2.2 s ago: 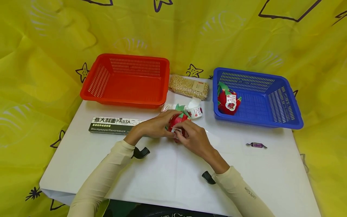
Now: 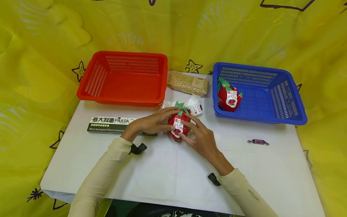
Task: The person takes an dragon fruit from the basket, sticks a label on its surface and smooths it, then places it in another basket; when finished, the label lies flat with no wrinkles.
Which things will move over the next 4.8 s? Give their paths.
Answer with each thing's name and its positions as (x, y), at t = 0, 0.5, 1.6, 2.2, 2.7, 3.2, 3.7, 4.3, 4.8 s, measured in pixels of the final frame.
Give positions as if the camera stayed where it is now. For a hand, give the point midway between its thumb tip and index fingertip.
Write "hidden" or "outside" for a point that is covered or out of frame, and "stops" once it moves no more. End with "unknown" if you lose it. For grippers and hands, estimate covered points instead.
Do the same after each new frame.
red dragon fruit with green tips: (178, 125) (179, 124) (178, 125) (177, 123) (177, 123) (185, 121) (202, 113) (225, 98) (244, 90)
white printed fruit label: (178, 127) (178, 127) (177, 127) (177, 125) (177, 126) (186, 125) (204, 118) (229, 100) (248, 92)
left hand: (180, 120) (180, 121) (180, 116) (173, 112) (174, 108) (177, 108) (189, 105) (206, 102) (218, 101)
right hand: (183, 129) (182, 128) (182, 124) (176, 118) (176, 119) (184, 119) (201, 110) (224, 93) (243, 84)

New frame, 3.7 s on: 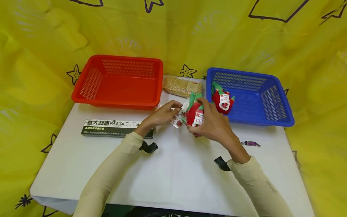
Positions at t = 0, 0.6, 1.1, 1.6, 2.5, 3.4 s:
red dragon fruit with green tips: (196, 116) (218, 101) (236, 93) (247, 93) (246, 102) (245, 102)
white printed fruit label: (198, 120) (222, 103) (240, 96) (249, 94) (246, 102) (246, 103)
left hand: (183, 108) (200, 105) (212, 104) stops
right hand: (195, 113) (217, 97) (235, 88) (245, 88) (244, 98) (242, 98)

